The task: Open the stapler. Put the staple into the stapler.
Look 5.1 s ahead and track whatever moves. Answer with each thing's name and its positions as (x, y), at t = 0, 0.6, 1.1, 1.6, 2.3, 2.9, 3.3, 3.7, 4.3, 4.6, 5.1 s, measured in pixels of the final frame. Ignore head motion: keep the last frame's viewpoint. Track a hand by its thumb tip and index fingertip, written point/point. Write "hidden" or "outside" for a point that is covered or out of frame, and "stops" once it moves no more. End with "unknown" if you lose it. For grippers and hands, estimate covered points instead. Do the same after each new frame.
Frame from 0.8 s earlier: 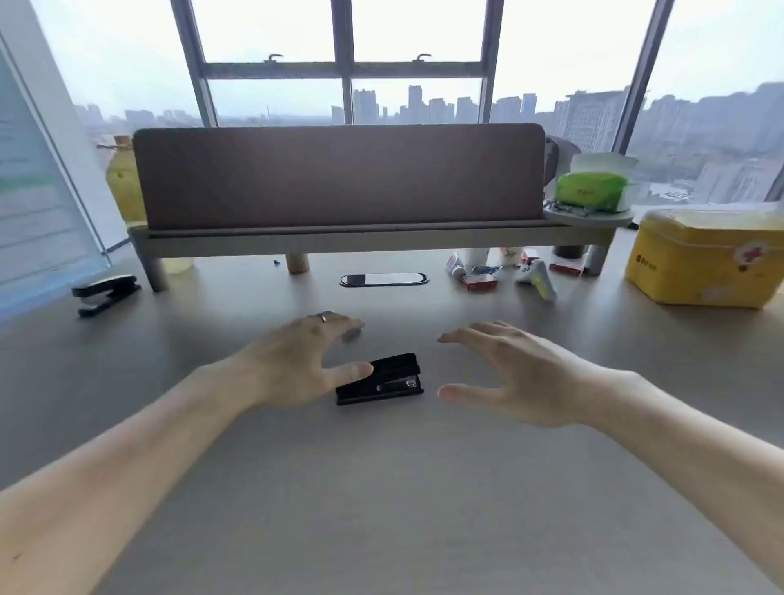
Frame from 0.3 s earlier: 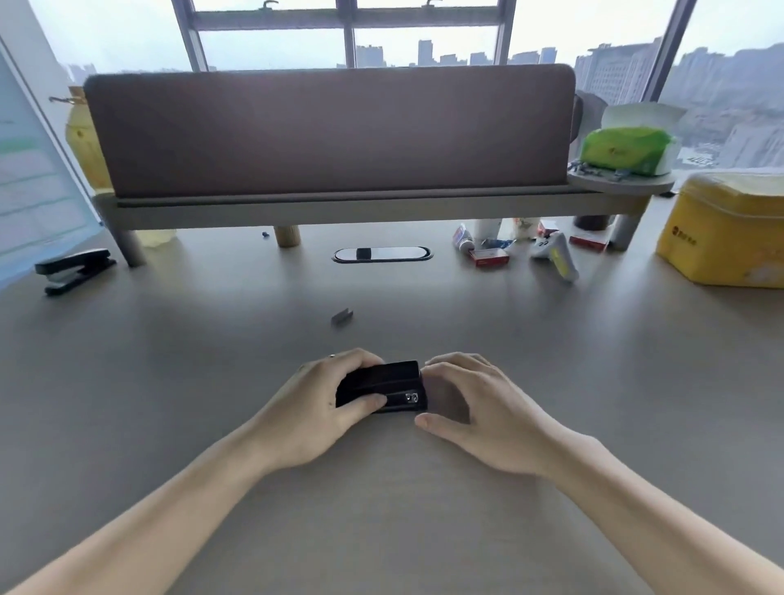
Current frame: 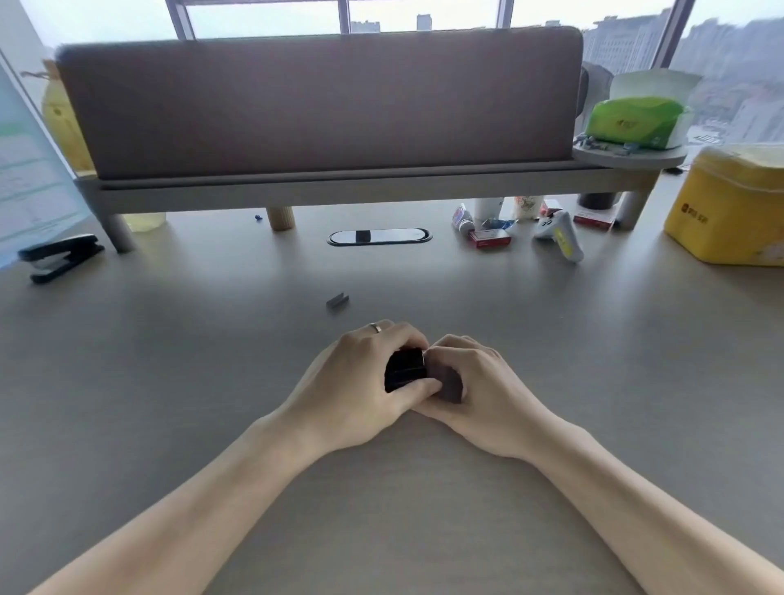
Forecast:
black stapler: (394, 372) (359, 382) (354, 386) (354, 386) (364, 385) (364, 385) (364, 385) (364, 385) (364, 385) (368, 389) (375, 391)
silver strip of staples: (337, 301) (337, 301) (337, 301) (337, 301) (342, 297) (387, 333) (393, 331) (392, 332) (390, 348) (390, 362) (396, 369)
left hand: (434, 379)/(427, 354) (271, 312)/(286, 305) (276, 373)/(287, 357) (296, 396)/(306, 378) (334, 296)/(335, 285) (386, 343)/(390, 325) (383, 335)/(384, 328) (373, 334)/(376, 333) (378, 352)/(379, 351) (382, 366)/(384, 364) (383, 373)/(390, 373)
right hand: (407, 396)/(428, 399) (409, 399)/(416, 385) (410, 398)/(419, 388) (409, 395)/(416, 383) (431, 346)/(423, 330) (401, 330)/(400, 333) (403, 336)/(404, 342) (402, 342)/(401, 339) (404, 383)/(415, 362) (410, 383)/(411, 373) (408, 384)/(412, 373)

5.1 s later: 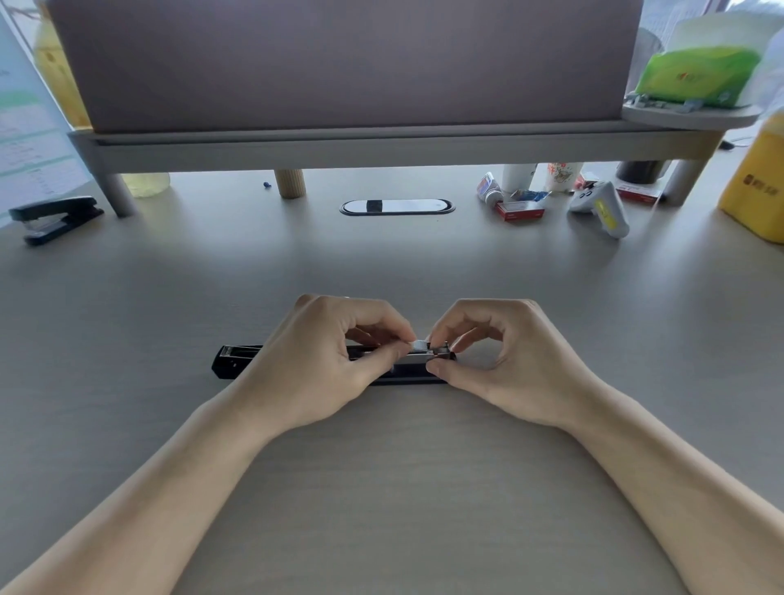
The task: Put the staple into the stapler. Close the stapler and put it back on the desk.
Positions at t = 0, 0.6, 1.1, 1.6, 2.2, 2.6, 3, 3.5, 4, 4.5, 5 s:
black stapler: (392, 369) (392, 368) (393, 364) (394, 362) (379, 358) (387, 351) (399, 351) (409, 350) (400, 349) (352, 299) (336, 234)
left hand: (403, 349)/(412, 348) (401, 348)/(415, 343) (409, 361)/(416, 350) (407, 361)/(395, 349) (313, 369)/(322, 347) (408, 352)/(408, 319) (432, 289)/(373, 328) (427, 287)/(374, 337) (406, 351)/(384, 324) (343, 323)/(312, 300) (328, 247)/(310, 236)
right hand: (431, 363)/(436, 350) (433, 361)/(435, 346) (431, 361)/(445, 337) (431, 362)/(445, 338) (429, 368)/(443, 340) (428, 363)/(438, 312) (426, 362)/(433, 302) (429, 364)/(433, 302) (417, 380)/(425, 306) (406, 394)/(419, 298) (383, 334)/(390, 271)

